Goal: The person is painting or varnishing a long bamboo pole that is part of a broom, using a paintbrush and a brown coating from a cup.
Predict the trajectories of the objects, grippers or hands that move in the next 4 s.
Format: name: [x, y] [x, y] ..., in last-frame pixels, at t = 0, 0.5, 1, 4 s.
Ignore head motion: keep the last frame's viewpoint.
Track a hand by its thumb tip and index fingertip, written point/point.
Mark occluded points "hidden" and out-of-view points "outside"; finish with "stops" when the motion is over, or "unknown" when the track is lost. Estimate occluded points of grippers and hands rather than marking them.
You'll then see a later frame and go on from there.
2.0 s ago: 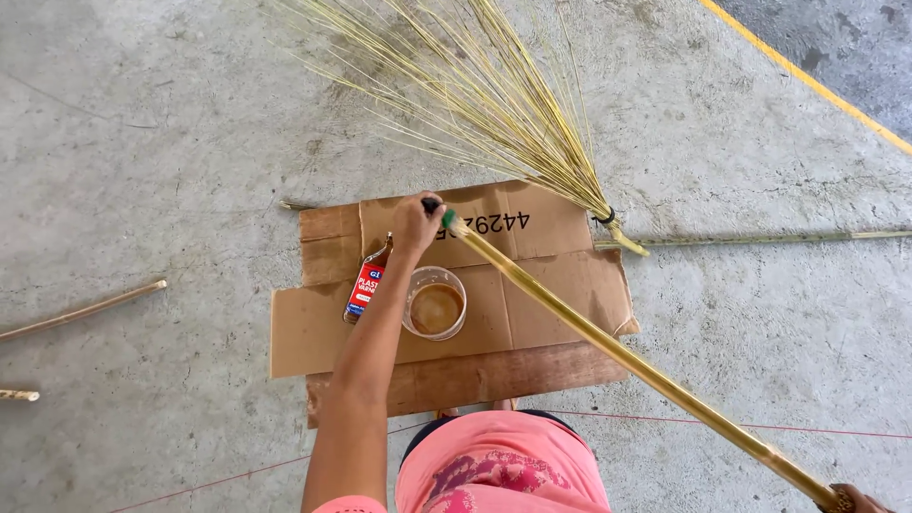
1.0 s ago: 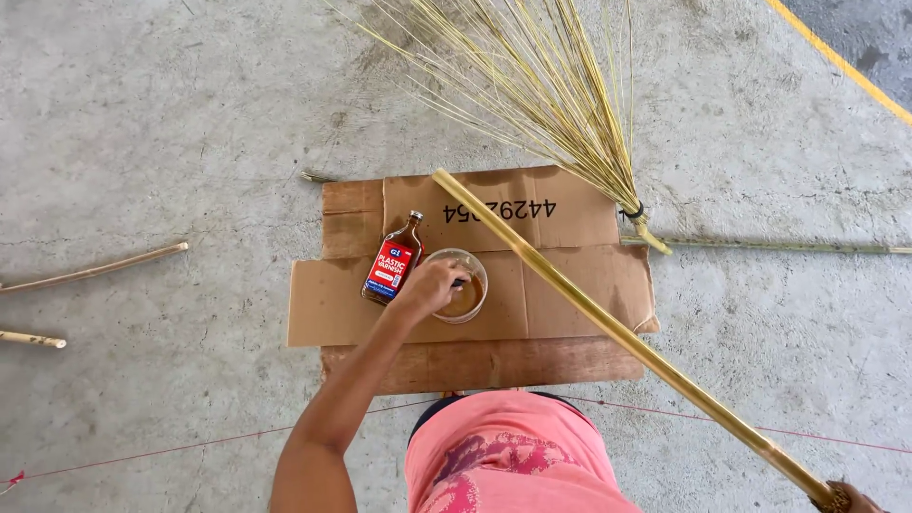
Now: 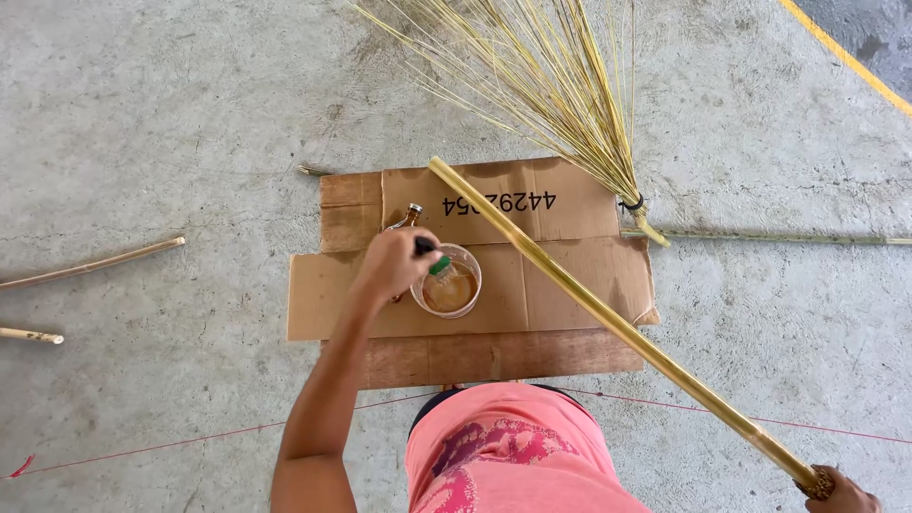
green and black paintbrush: [436, 261] [385, 253] [420, 262] [448, 185]
broom with long bamboo handle: [634, 338] [630, 338] [629, 337] [655, 364]
left hand: [437, 256]/[437, 249] [345, 229]/[351, 238] [415, 241]/[399, 258] [445, 180]/[439, 173]
right hand: [810, 503]/[814, 463] [798, 504]/[804, 464] [794, 501]/[800, 464] outside/[880, 492]

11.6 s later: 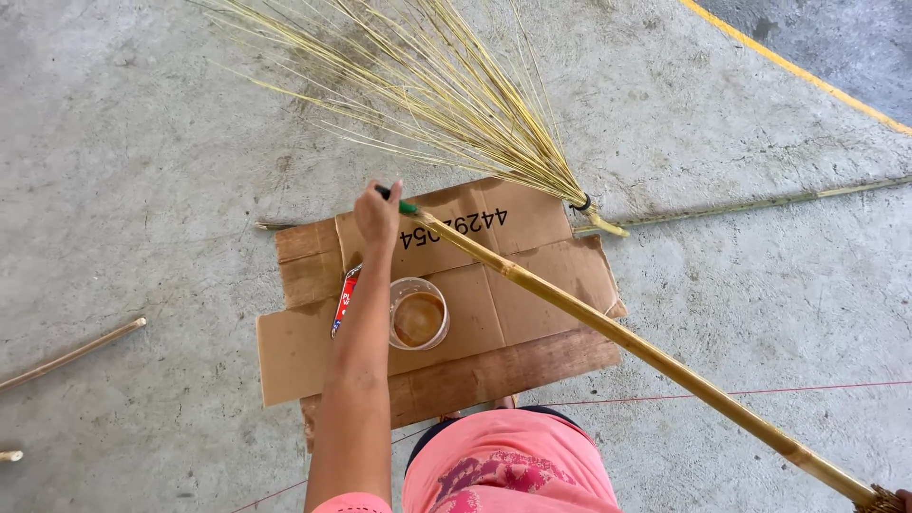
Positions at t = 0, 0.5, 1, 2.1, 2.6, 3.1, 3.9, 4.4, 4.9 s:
green and black paintbrush: [406, 208] [407, 200] [399, 221] [416, 211] [399, 204] [484, 236] [347, 249] [381, 310] [405, 298]
broom with long bamboo handle: hidden hidden hidden [648, 341] [644, 342] [640, 343] [540, 243] [497, 219] [391, 215]
left hand: [399, 183]/[389, 195] [396, 181]/[388, 196] [396, 205]/[392, 211] [404, 195]/[398, 200] [391, 193]/[384, 193] [474, 222]/[470, 224] [329, 253]/[312, 252] [381, 316]/[363, 310] [404, 306]/[409, 292]

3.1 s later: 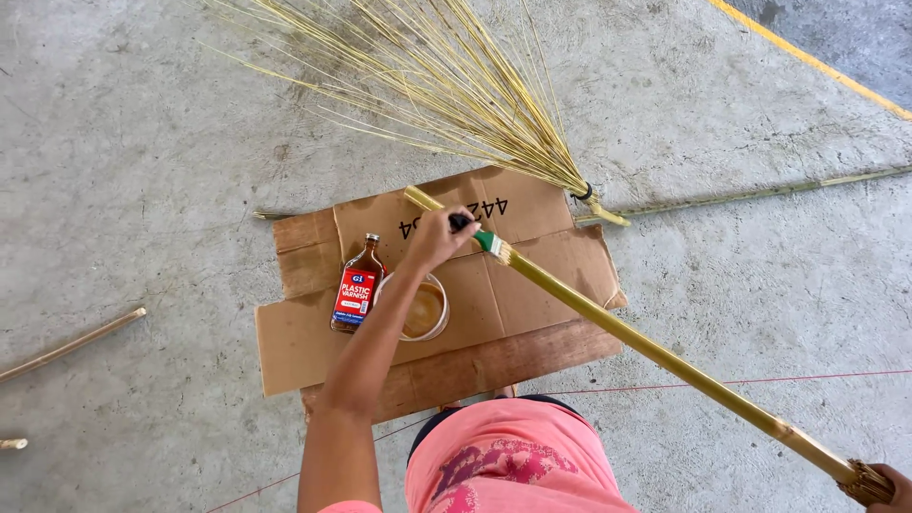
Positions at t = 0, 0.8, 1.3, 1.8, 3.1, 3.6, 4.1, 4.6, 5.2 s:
green and black paintbrush: [483, 238] [342, 256] [376, 318] [403, 302] [365, 305] [344, 304] [395, 306] [416, 317] [424, 310]
broom with long bamboo handle: [641, 342] [541, 243] [497, 219] [389, 215] [341, 173] [309, 160] [298, 163] [308, 154] [330, 153]
left hand: [473, 224]/[469, 225] [323, 262]/[306, 260] [376, 324]/[359, 319] [401, 309]/[407, 295] [339, 294]/[341, 302] [306, 309]/[312, 310] [349, 322]/[350, 314] [397, 334]/[391, 326] [406, 329]/[399, 320]
right hand: [863, 502]/[850, 458] [762, 376]/[788, 359] [691, 343]/[706, 328] [557, 353]/[574, 323] [518, 339]/[517, 317] [499, 315]/[504, 282] [492, 313]/[498, 279] [488, 312]/[489, 286] [489, 307]/[493, 290]

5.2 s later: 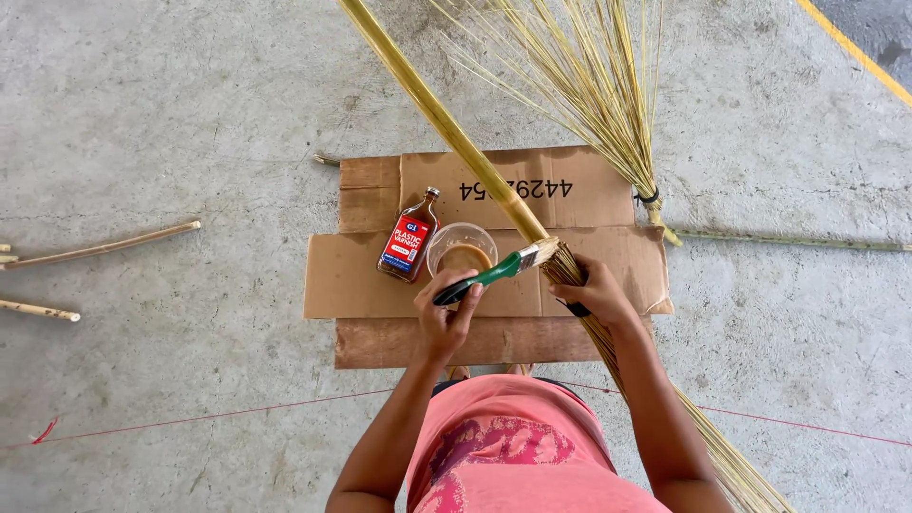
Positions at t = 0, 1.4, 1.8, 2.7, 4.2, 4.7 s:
green and black paintbrush: [499, 271] [460, 219] [505, 264] [527, 219] [501, 266] [464, 209]
broom with long bamboo handle: [430, 108] [439, 102] [407, 98] [336, 105] [467, 113] [460, 124]
left hand: [477, 284]/[472, 275] [445, 235]/[436, 223] [492, 265]/[486, 253] [517, 191]/[507, 203] [483, 269]/[478, 258] [440, 199]/[437, 191]
right hand: [550, 289]/[557, 274] [560, 293]/[559, 277] [562, 297]/[565, 269] [582, 275]/[593, 248] [560, 342]/[566, 320] [578, 368]/[575, 348]

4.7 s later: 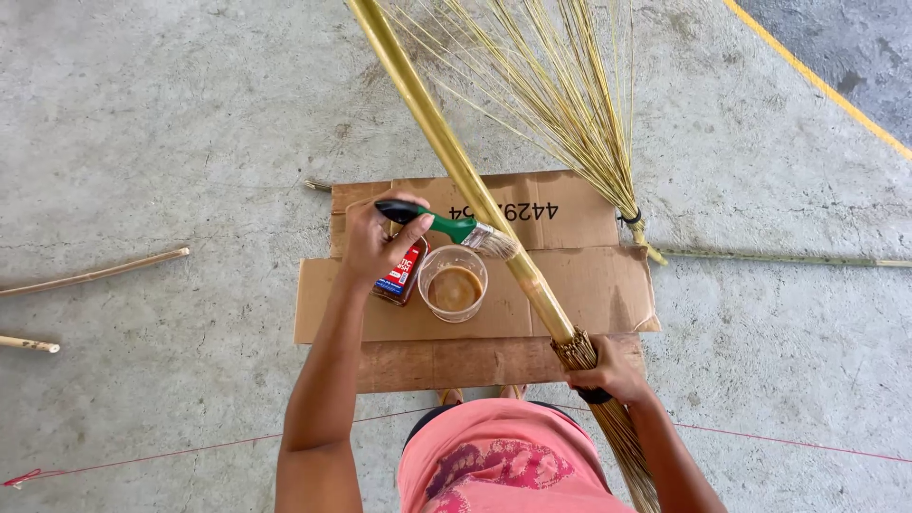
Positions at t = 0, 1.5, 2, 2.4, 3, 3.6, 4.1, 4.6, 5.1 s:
green and black paintbrush: [450, 227] [370, 162] [355, 167] [319, 133] [302, 133] [451, 277] [455, 274] [417, 230] [448, 209]
broom with long bamboo handle: [445, 145] [444, 153] [452, 170] [446, 195] [456, 213] [497, 202] [492, 202] [494, 202] [492, 194]
left hand: [427, 218]/[423, 210] [346, 150]/[338, 161] [313, 148]/[313, 165] [270, 103]/[273, 125] [271, 115]/[273, 133] [455, 280]/[450, 266] [462, 274]/[450, 270] [412, 225]/[406, 233] [434, 203]/[431, 208]
right hand: [568, 380]/[564, 360] [570, 389]/[570, 356] [586, 410]/[573, 373] [600, 428]/[588, 391] [622, 435]/[613, 408] [619, 415]/[623, 395] [614, 418]/[617, 399] [613, 417]/[620, 396] [618, 423]/[624, 394]

